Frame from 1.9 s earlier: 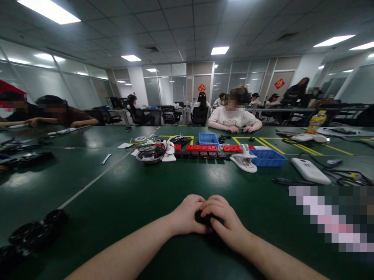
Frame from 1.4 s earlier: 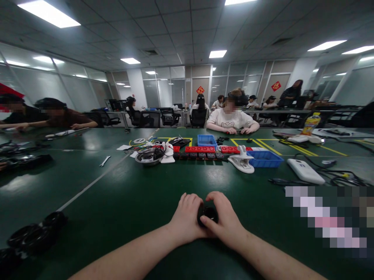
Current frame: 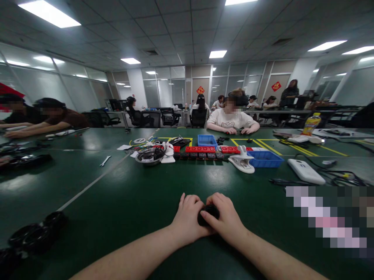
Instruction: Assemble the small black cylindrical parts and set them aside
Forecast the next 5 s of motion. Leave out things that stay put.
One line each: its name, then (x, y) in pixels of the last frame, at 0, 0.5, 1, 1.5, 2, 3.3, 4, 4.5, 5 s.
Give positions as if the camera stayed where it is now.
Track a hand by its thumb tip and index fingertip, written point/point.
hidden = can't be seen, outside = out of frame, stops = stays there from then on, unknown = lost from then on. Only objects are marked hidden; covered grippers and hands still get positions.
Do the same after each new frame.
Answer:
left hand: (215, 232)/(207, 211) (208, 234)/(212, 215) (207, 232)/(212, 217) (210, 235)/(213, 212) (214, 235)/(208, 212) (212, 239)/(213, 215) (216, 246)/(212, 208) (210, 237)/(212, 215) (216, 248)/(214, 207)
right hand: (203, 212)/(207, 208) (209, 223)/(196, 226) unknown

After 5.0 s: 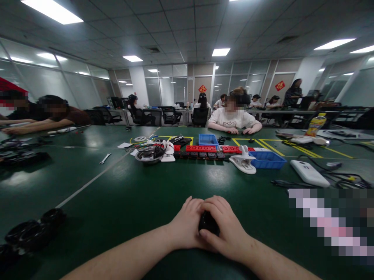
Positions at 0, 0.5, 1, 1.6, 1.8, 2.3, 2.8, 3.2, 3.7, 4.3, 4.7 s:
left hand: (215, 250)/(214, 208) (210, 233)/(207, 213) (206, 238)/(211, 219) (211, 235)/(205, 216) (207, 237)/(209, 218) (214, 244)/(208, 209) (209, 240)/(209, 216) (209, 244)/(213, 207) (214, 241)/(207, 216) (208, 241)/(213, 211) (212, 247)/(206, 212)
right hand: (201, 231)/(199, 214) (204, 220)/(205, 212) (212, 232)/(202, 231) (204, 222)/(204, 214) (208, 223)/(201, 217) (200, 229)/(202, 210) (204, 223)/(204, 216) (205, 231)/(198, 219) (201, 224)/(206, 214) (211, 233)/(198, 222) (206, 220)/(205, 211)

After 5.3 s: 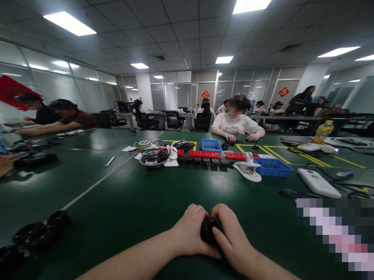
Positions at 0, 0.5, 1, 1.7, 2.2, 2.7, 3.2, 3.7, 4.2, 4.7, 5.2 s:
black ring cap: (214, 229) (214, 228) (213, 232) (213, 225) (214, 226) (214, 227) (215, 228) (214, 232) (214, 237) (214, 225) (213, 226)
left hand: (218, 257)/(209, 223) (216, 252)/(208, 224) (207, 249)/(208, 231) (220, 258)/(210, 218) (213, 250)/(211, 223) (212, 263)/(217, 230) (221, 265)/(212, 220) (213, 256)/(212, 232) (213, 262)/(217, 217) (214, 245)/(209, 223) (209, 247)/(210, 233)
right hand: (214, 226)/(213, 222) (203, 231)/(211, 225) (214, 239)/(206, 233) (205, 233)/(207, 217) (207, 231)/(208, 222) (211, 244)/(201, 243) (205, 232)/(209, 220) (207, 234)/(206, 230) (209, 245)/(202, 230) (208, 230)/(210, 222) (219, 241)/(209, 245)

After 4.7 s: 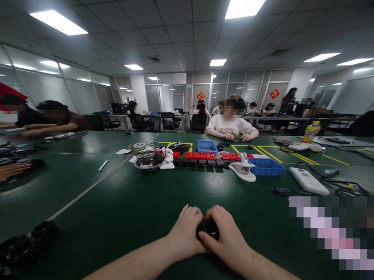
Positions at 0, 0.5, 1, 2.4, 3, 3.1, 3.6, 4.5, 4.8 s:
black cylindrical threaded body: (203, 229) (198, 232) (202, 232) (200, 240) (203, 236) (202, 238) (202, 241) (199, 236) (201, 240)
black ring cap: (210, 228) (210, 229) (210, 230) (210, 243) (210, 235) (210, 239) (212, 244) stops
left hand: (211, 248)/(206, 226) (206, 250)/(207, 236) (213, 258)/(212, 214) (211, 265)/(214, 230) (213, 260)/(212, 230) (209, 259)/(212, 232) (212, 269)/(217, 223) (204, 257)/(211, 237) (210, 265)/(215, 222)
right hand: (205, 233)/(207, 225) (216, 244)/(206, 249) (205, 234)/(203, 215) (211, 244)/(200, 240) (203, 240)/(203, 233) (207, 243)/(201, 240) (207, 251)/(198, 233) (214, 245)/(205, 249) (209, 250)/(197, 236)

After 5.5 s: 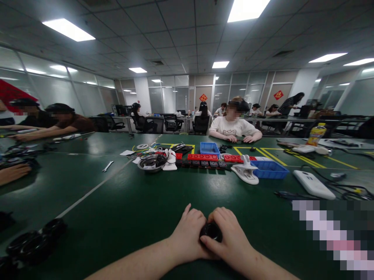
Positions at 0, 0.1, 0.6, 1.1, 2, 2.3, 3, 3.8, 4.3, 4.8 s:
black cylindrical threaded body: (206, 233) (204, 233) (201, 234) (203, 234) (201, 222) (199, 216) (200, 217) (225, 252) (268, 264) (311, 277)
black ring cap: (212, 232) (212, 231) (211, 232) (211, 232) (218, 212) stops
left hand: (217, 261)/(209, 229) (214, 257)/(210, 229) (205, 255)/(213, 230) (211, 256)/(210, 228) (209, 234)/(204, 220) (207, 224)/(200, 210) (207, 236)/(196, 200) (205, 253)/(201, 203) unknown
right hand: (203, 235)/(210, 229) (206, 235)/(209, 228) (218, 253)/(204, 251) (202, 242)/(205, 225) (217, 214)/(217, 210) (217, 211)/(219, 212) (209, 225)/(201, 203) (226, 266)/(215, 250) unknown

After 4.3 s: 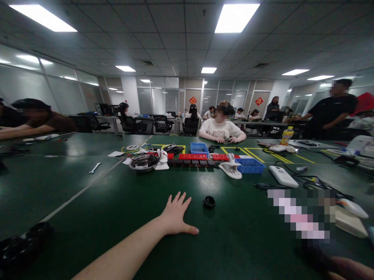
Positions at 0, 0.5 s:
black cylindrical threaded body: (248, 241) (279, 247)

